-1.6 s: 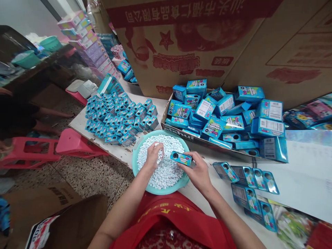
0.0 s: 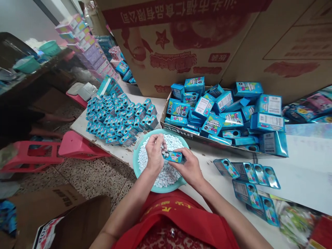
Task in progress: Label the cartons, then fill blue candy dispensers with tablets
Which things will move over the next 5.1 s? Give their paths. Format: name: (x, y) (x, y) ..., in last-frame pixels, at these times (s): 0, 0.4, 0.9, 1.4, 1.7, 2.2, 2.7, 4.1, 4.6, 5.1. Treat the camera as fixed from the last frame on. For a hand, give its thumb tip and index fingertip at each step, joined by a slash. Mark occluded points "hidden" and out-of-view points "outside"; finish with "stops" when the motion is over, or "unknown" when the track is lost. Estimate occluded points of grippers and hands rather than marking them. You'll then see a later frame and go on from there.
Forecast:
blue candy dispenser: (172, 156) (173, 157) (175, 156) (189, 157) (214, 169) (224, 182) stops
blue candy dispenser: (213, 124) (213, 124) (213, 124) (213, 124) (213, 124) (213, 124) (221, 121) (164, 152) (172, 147) (172, 154)
left hand: (164, 134)/(163, 140) (165, 133)/(163, 141) (166, 133)/(164, 141) (164, 141)/(165, 143) (173, 148)/(166, 144) (174, 150)/(168, 146) (171, 146)/(169, 146) (162, 145)/(164, 146) unknown
right hand: (170, 160)/(173, 153) (170, 161)/(174, 153) (171, 160)/(176, 152) (187, 162)/(192, 153) (213, 172)/(220, 167) (231, 168)/(241, 163) (217, 118)/(227, 116) (159, 171)/(164, 144) (168, 153)/(172, 142) (169, 159)/(171, 151)

